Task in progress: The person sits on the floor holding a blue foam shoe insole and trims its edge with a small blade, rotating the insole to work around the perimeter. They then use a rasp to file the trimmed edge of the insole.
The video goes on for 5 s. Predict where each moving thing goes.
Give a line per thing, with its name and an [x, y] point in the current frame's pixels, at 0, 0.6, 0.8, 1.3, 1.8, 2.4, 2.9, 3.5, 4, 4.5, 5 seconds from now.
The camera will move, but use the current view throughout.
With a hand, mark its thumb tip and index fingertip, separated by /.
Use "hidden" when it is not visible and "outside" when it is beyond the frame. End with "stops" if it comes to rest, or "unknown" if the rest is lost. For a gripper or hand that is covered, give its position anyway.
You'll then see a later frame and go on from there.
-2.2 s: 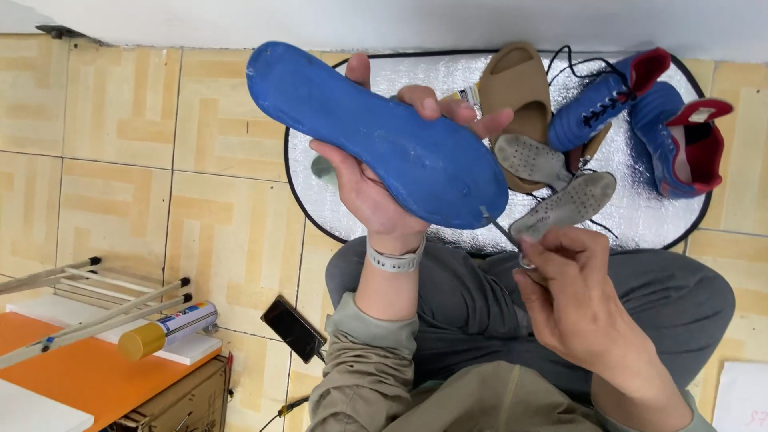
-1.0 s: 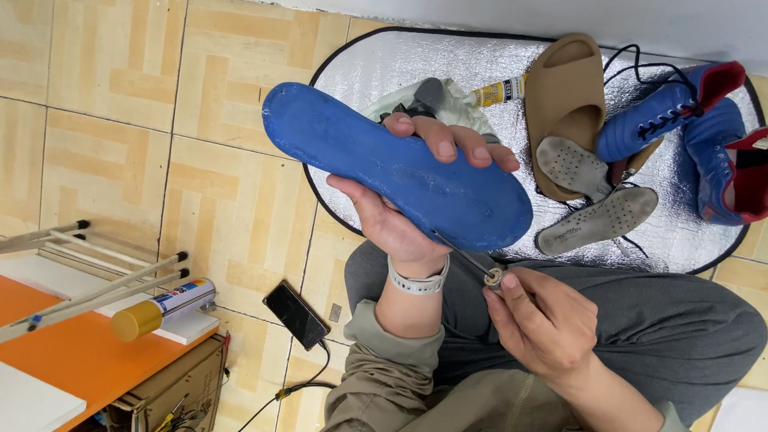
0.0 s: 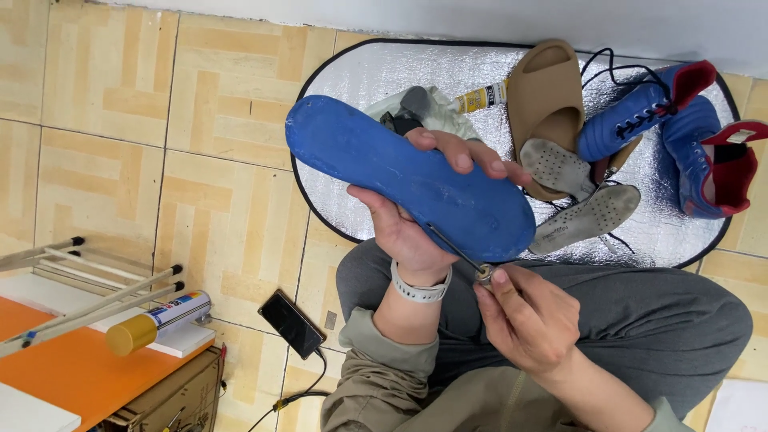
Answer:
blue foam insole: [410, 180] [425, 184] [429, 180] [427, 184] [410, 189] [411, 196] [416, 190] [426, 191] [428, 192] [443, 191] [449, 187]
thin metal tool with wooden handle: [482, 272] [491, 271] [495, 273] [493, 278] [486, 275] [483, 280] [488, 273] [496, 278] [497, 279] [502, 272] [506, 282]
left hand: [346, 188]/[431, 156] [365, 198]/[451, 163] [369, 199]/[458, 164] [369, 199]/[458, 163] [362, 222]/[443, 165] [364, 228]/[439, 164] [366, 222]/[447, 165] [375, 223]/[459, 164] [380, 218]/[467, 168] [392, 214]/[485, 168] [393, 202]/[493, 167]
right hand: [482, 282]/[495, 263] [488, 282]/[504, 265] [490, 282]/[506, 266] [490, 282]/[507, 267] [484, 286]/[504, 270] [481, 287]/[501, 272] [484, 280]/[503, 267] [490, 282]/[511, 268] [493, 280]/[511, 269] [500, 279]/[521, 265] [501, 284]/[523, 270]

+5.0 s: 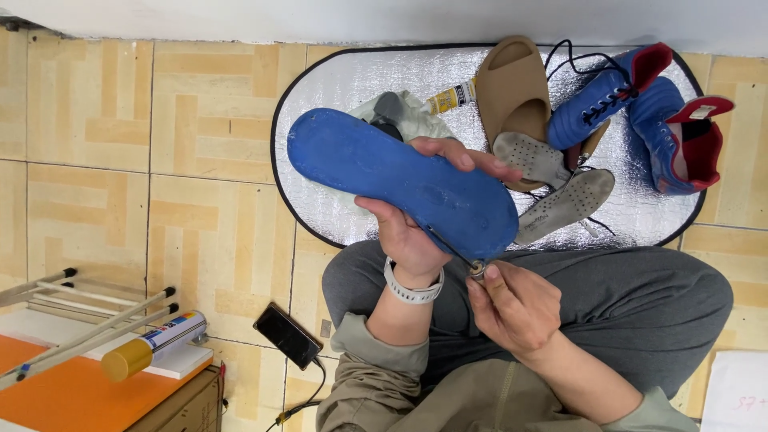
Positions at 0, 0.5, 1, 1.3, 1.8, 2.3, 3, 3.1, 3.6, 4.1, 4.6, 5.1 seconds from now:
blue foam insole: [403, 181] [404, 182] [411, 178] [412, 178] [418, 173] [399, 177] [383, 190] [382, 191] [384, 193] [381, 194] [391, 202] [386, 199]
thin metal tool with wooden handle: [475, 269] [474, 271] [479, 268] [478, 268] [483, 275] [481, 270] [466, 281] stops
left hand: [354, 201]/[441, 158] [358, 205]/[447, 166] [365, 204]/[457, 165] [365, 202]/[456, 166] [360, 173]/[450, 153] [347, 191]/[433, 160] [340, 217]/[416, 166] [340, 218]/[417, 166] [342, 221]/[419, 169] [339, 223]/[415, 169] [351, 234]/[430, 176] [350, 233]/[428, 175]
right hand: [473, 272]/[488, 256] [473, 275]/[486, 259] [477, 274]/[492, 259] [475, 273]/[491, 258] [484, 280]/[498, 266] [476, 277]/[492, 262] [464, 285]/[479, 268] [463, 285]/[478, 267] [464, 284]/[478, 267] [459, 282]/[473, 264] [467, 285]/[481, 269] [466, 281]/[480, 267]

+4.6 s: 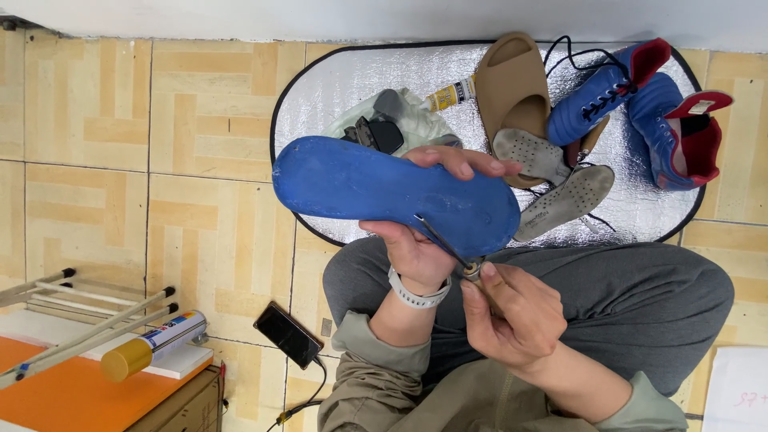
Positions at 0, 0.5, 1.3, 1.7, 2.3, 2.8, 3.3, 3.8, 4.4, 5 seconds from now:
blue foam insole: [396, 194] [391, 192] [401, 182] [452, 186] [468, 223] [470, 224] [479, 227] [484, 226] [490, 228] [496, 225]
thin metal tool with wooden handle: [470, 269] [469, 270] [474, 268] [560, 230] [562, 185] [553, 183] [554, 194] [551, 199] [561, 196] [556, 200]
left hand: [355, 228]/[435, 168] [354, 226]/[433, 167] [357, 207]/[443, 158] [415, 151]/[496, 162] [451, 173]/[515, 208] [452, 174]/[514, 213] [462, 177]/[520, 222] [467, 178]/[524, 224] [472, 178]/[532, 218] [475, 177]/[532, 215]
right hand: [472, 279]/[486, 263] [471, 275]/[485, 261] [479, 274]/[492, 261] [564, 226]/[574, 213] [598, 178]/[572, 165] [582, 167]/[558, 164] [584, 180]/[565, 175] [582, 188]/[562, 179] [595, 185]/[567, 180] [579, 195]/[563, 186]

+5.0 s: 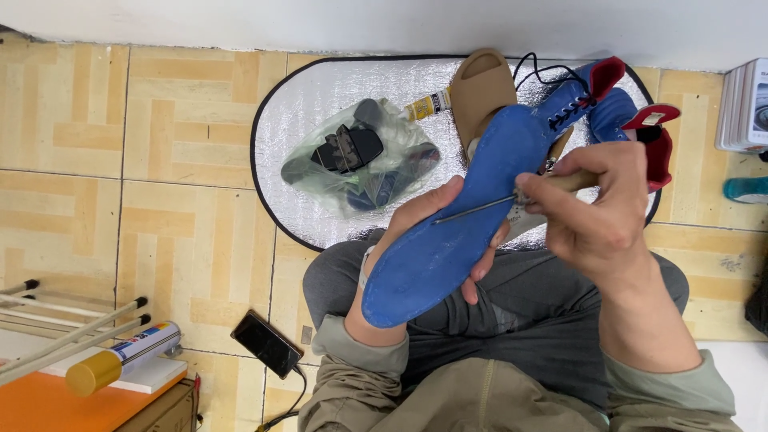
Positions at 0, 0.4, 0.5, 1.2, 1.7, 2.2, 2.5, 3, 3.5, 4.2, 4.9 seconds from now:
blue foam insole: [467, 218] [465, 218] [465, 218] [465, 218] [465, 216] [461, 212] [459, 212] [461, 211] [461, 209] [445, 184] [448, 186]
thin metal tool with wooden handle: [522, 196] [520, 200] [527, 194] [516, 206] [509, 210] [509, 211] [522, 201] [518, 204] [510, 216] [512, 243] [482, 256]
left hand: [446, 174]/[499, 209] [445, 173]/[498, 210] [447, 174]/[499, 210] [447, 174]/[501, 207] [446, 174]/[502, 205] [439, 171]/[499, 202] [435, 172]/[492, 201] [437, 171]/[496, 198] [436, 172]/[491, 210] [409, 173]/[472, 195] [406, 172]/[473, 189]
right hand: [542, 191]/[527, 182] [546, 193]/[527, 183] [552, 189]/[528, 179] [544, 197]/[522, 188] [543, 198]/[523, 188] [539, 202]/[524, 192] [536, 194]/[533, 184] [523, 206]/[524, 191] [523, 215]/[520, 203] [511, 245]/[531, 228] [481, 265]/[495, 243]

